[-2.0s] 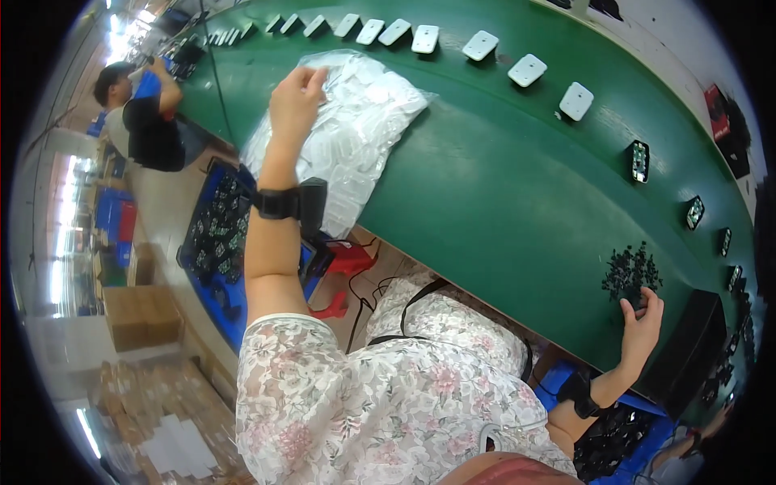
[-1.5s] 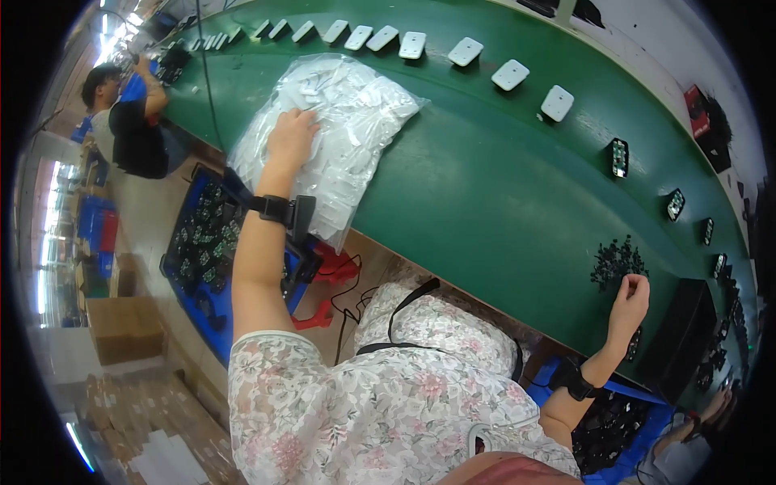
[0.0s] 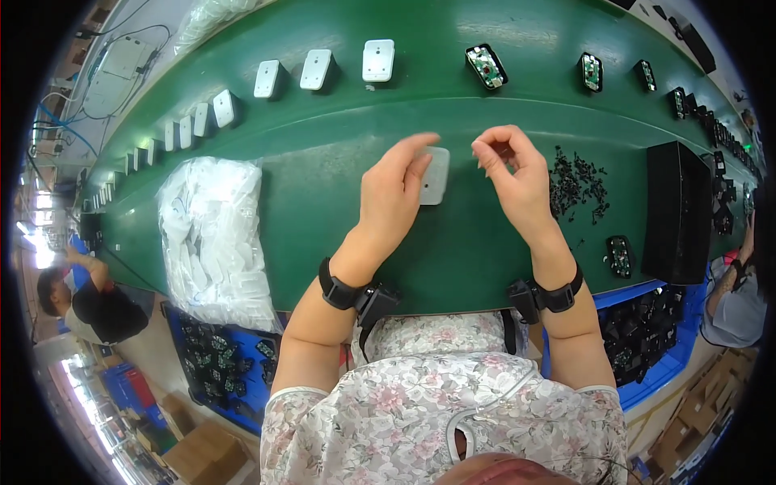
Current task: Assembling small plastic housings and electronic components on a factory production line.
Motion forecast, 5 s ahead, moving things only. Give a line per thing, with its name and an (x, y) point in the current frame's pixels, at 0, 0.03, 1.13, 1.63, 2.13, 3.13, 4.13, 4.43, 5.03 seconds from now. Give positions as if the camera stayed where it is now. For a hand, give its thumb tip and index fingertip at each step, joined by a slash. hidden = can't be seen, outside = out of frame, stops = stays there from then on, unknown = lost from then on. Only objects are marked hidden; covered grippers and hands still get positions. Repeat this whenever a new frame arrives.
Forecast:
white plastic cover: (433, 176) (428, 171) (353, 134) (429, 142) (434, 159) (431, 156) (393, 160) (423, 154) hidden
black housing with circuit board: (486, 67) (486, 67) (486, 67) (486, 67) (486, 67) (486, 67) (468, 54) (494, 121) (438, 156)
small black pin: hidden hidden hidden hidden (441, 157) (443, 156) (448, 145) (450, 143) hidden
left hand: (427, 154)/(424, 147) (419, 149)/(416, 142) (372, 129)/(380, 113) (428, 162)/(441, 154) (435, 162)/(439, 154) (432, 158)/(427, 146) (421, 142)/(391, 126) (432, 165)/(423, 137) (408, 161)/(434, 136)
right hand: (479, 144)/(479, 141) (482, 141)/(481, 135) (417, 172)/(415, 165) (448, 163)/(445, 165) (456, 158)/(460, 153) (462, 150)/(474, 139) (458, 55)/(474, 30) (503, 125)/(509, 93) (470, 158)/(458, 132)

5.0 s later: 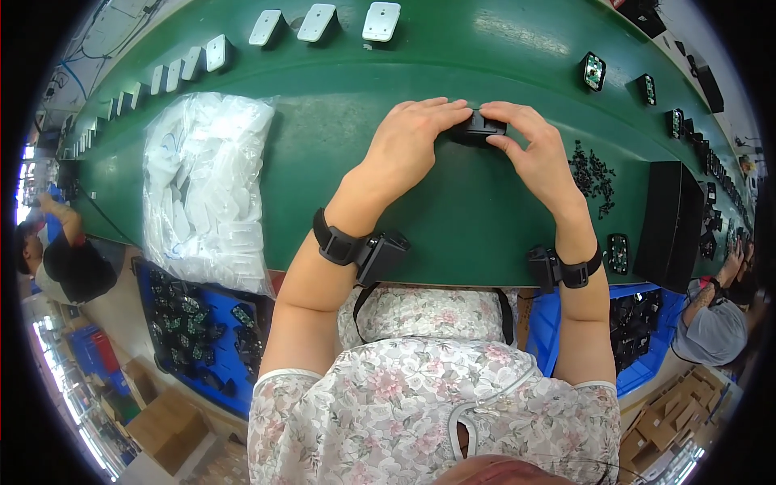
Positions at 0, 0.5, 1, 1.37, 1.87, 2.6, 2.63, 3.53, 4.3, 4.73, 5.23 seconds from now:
white plastic cover: hidden hidden hidden hidden (497, 105) (485, 19) (452, 16) stops
black housing with circuit board: (475, 126) (472, 128) (480, 133) (473, 126) (491, 90) hidden hidden hidden hidden hidden hidden
black housing with white cover: (266, 28) (266, 28) (266, 28) (266, 28) (266, 28) (266, 28) (266, 28) (349, 41) (479, 148) (482, 152) (417, 47)
left hand: (435, 128)/(465, 108) (443, 143)/(465, 113) (435, 134)/(470, 108) (424, 128)/(463, 105) (468, 98)/(461, 83) (459, 18)/(431, 18) (452, 11)/(422, 7) (353, 60)/(330, 23) (458, 157)/(453, 114) (464, 161)/(461, 122) (408, 50)/(404, 56)
right hand: (496, 137)/(490, 109) (495, 141)/(482, 116) (496, 133)/(486, 111) (488, 129)/(476, 107) (477, 97)/(482, 66) (578, 125)/(578, 104) (580, 129)/(580, 106) (482, 110)/(494, 64) (489, 160)/(491, 132) (502, 159)/(494, 141) (522, 104)/(534, 72)

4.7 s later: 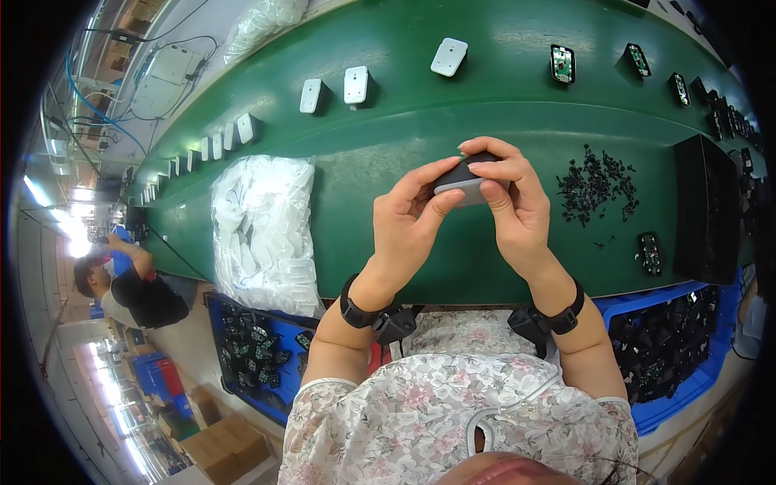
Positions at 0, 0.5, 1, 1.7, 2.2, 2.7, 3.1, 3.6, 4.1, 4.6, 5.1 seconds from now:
black housing with white cover: (467, 181) (417, 94) (391, 64) (364, 79) stops
white plastic cover: hidden hidden hidden hidden hidden hidden (242, 168) (480, 141) (476, 165) (476, 158) (481, 158)
small black pin: hidden hidden hidden hidden hidden hidden (496, 150) (486, 164) (478, 169) stops
left hand: (457, 191)/(452, 158) (409, 100)/(410, 105) (386, 67)/(390, 82) (399, 121)/(379, 113) (240, 231)/(231, 222) (245, 209)/(237, 209) (253, 181)/(247, 173) (471, 167)/(480, 154) (471, 175)/(473, 172) (464, 170)/(465, 155) (472, 177)/(468, 163)
right hand: (485, 183)/(474, 169) (503, 127)/(509, 93) (626, 163)/(626, 150) (578, 180)/(584, 177) (599, 153)/(599, 151) (559, 162)/(552, 150) (508, 152)/(499, 143) (491, 165)/(492, 136) (490, 171)/(488, 160) (493, 170)/(495, 165) (484, 173)/(493, 174)

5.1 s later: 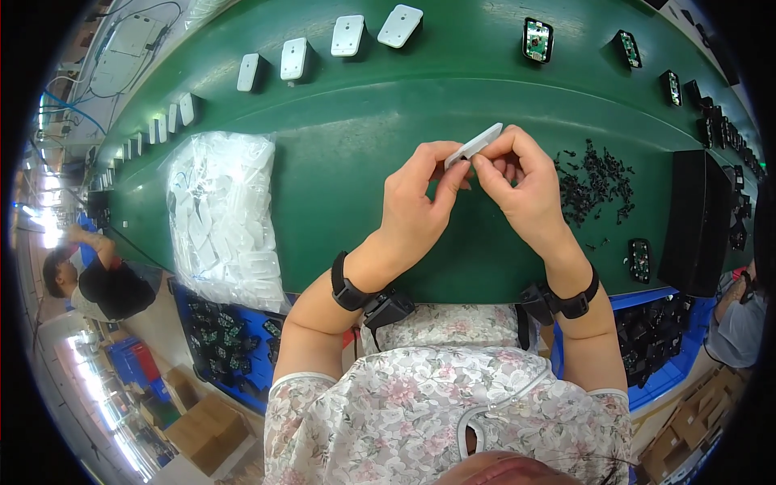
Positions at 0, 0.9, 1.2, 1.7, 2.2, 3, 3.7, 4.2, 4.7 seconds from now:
white plastic cover: (474, 144) (486, 156) (434, 148) (441, 122) (448, 148) hidden hidden hidden (522, 146)
black housing with circuit board: (537, 40) (537, 40) (531, 39) (540, 82) (485, 117) (470, 131) (463, 131) (483, 116) (510, 118)
small black pin: (467, 159) (476, 151) (436, 136) (457, 108) hidden hidden hidden hidden hidden
left hand: (462, 165)/(459, 148) (453, 150)/(458, 139) (420, 121)/(426, 112) (463, 149)/(440, 108) (447, 129)/(454, 93) (426, 149)/(463, 118) (407, 144)/(458, 117) (451, 131)/(459, 97) (487, 130)/(479, 106)
right hand: (477, 161)/(487, 163) (484, 157)/(492, 142) (523, 36)/(547, 24) (538, 82)/(541, 54) (507, 130)/(498, 93) (497, 138)/(474, 111) (491, 139)/(468, 112) (487, 105)/(472, 87) (523, 123)/(503, 91)

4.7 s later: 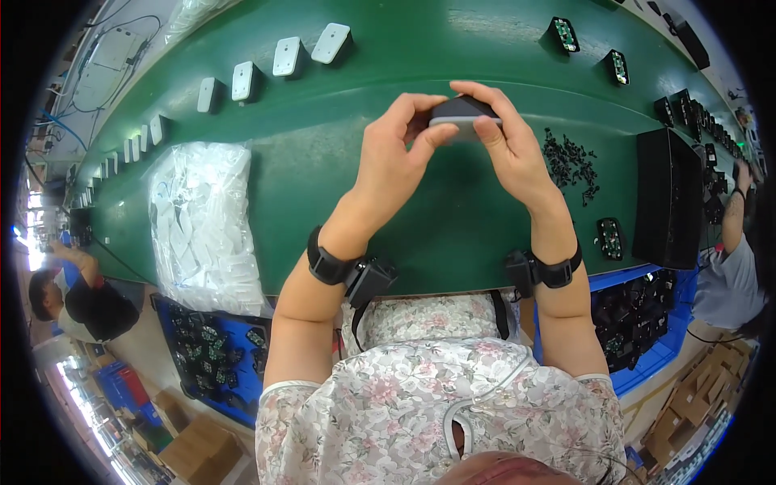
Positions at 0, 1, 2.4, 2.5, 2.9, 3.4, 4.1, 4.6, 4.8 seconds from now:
white plastic cover: (464, 124) (422, 26) (381, 24) stops
white plastic cover: hidden hidden hidden hidden hidden hidden (473, 104) (459, 99) (467, 87)
left hand: (445, 125)/(438, 104) (408, 21)/(406, 31) (198, 234)/(188, 228) (206, 221)/(200, 222) (212, 219)/(198, 220) (176, 199)/(162, 207) (461, 100)/(468, 84) (456, 101)/(459, 96) (454, 94)/(458, 86)
right hand: (476, 113)/(459, 87) (617, 89)/(600, 79) (542, 129)/(543, 124) (545, 124)/(547, 118) (548, 114)/(551, 109) (544, 120)/(543, 115) (532, 89)/(537, 94) (478, 101)/(480, 105) (485, 98)/(486, 104)

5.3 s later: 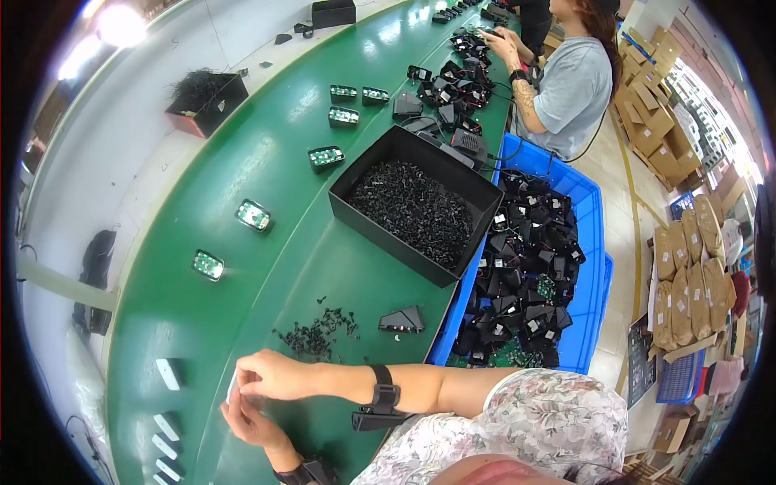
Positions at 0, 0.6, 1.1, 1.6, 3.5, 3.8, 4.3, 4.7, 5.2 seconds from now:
white plastic cover: (233, 387) (242, 378) (231, 380) (240, 376) (243, 400) (247, 390) (247, 390) (245, 397) hidden
black housing with circuit board: (207, 264) (207, 264) (207, 264) (207, 264) (207, 264) (204, 271) (259, 295) (251, 375) (253, 382)
left hand: (239, 397)/(233, 388) (247, 384)/(238, 378) (238, 387)/(234, 378) (250, 387)/(244, 383) (226, 395)/(230, 391) (230, 373)/(229, 372) (260, 397)/(235, 381) (242, 410)/(220, 390) (245, 414)/(236, 387)
right hand: (242, 388)/(248, 386) (246, 363)/(248, 360) (244, 380)/(244, 376) (253, 376)/(253, 372) (225, 363)/(223, 346) (190, 285)/(188, 246) (261, 306)/(239, 288) (259, 376)/(232, 372) (262, 382)/(235, 382)

